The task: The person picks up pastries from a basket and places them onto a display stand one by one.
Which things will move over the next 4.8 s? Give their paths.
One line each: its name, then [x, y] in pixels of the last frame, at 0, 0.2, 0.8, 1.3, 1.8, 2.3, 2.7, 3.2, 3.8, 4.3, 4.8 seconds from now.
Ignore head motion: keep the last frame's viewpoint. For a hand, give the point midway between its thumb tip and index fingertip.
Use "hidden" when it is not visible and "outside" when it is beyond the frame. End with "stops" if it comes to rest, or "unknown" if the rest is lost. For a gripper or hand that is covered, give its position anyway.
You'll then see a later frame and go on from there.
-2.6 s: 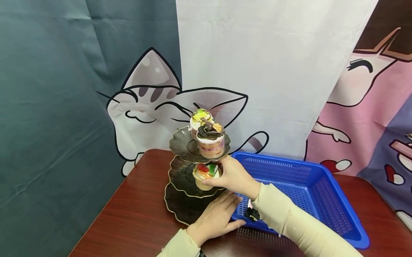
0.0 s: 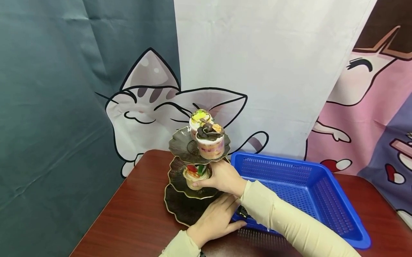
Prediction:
right hand: [196, 175] [199, 176] [204, 174] [215, 174] [223, 174] [231, 175] [238, 180] [247, 184] [258, 193] [261, 203] [261, 207]

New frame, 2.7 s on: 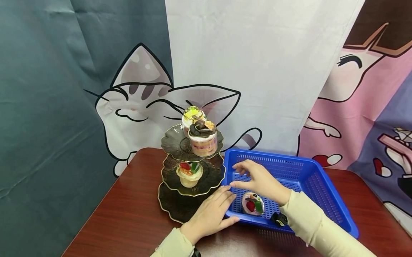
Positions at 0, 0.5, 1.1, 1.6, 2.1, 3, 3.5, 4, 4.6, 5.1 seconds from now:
right hand: [231, 177] [240, 180] [251, 189] [254, 199] [254, 203] [252, 205] [253, 206] [253, 205] [255, 203] [258, 202]

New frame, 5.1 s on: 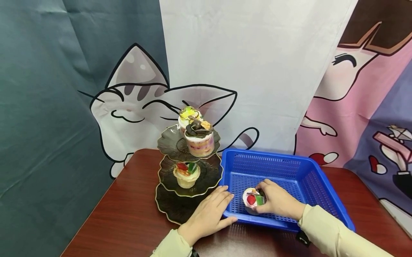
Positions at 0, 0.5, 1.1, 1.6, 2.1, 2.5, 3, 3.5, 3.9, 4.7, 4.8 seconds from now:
pink frosted cupcake with strawberry: [254, 201] [255, 199] [255, 191] [250, 183] [246, 177] [240, 171] [233, 165] [227, 162] [223, 159] [213, 160] [213, 160]
right hand: [256, 202] [256, 200] [256, 192] [251, 184] [247, 177] [241, 170] [234, 166] [228, 161] [222, 159] [214, 159] [213, 160]

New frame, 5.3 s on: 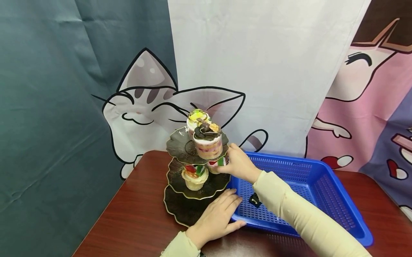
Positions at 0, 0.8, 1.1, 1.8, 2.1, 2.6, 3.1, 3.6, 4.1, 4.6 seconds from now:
right hand: [215, 162] [209, 160] [209, 159] [210, 160] [211, 160] [218, 163] [222, 159] [229, 160] [237, 161] [246, 171]

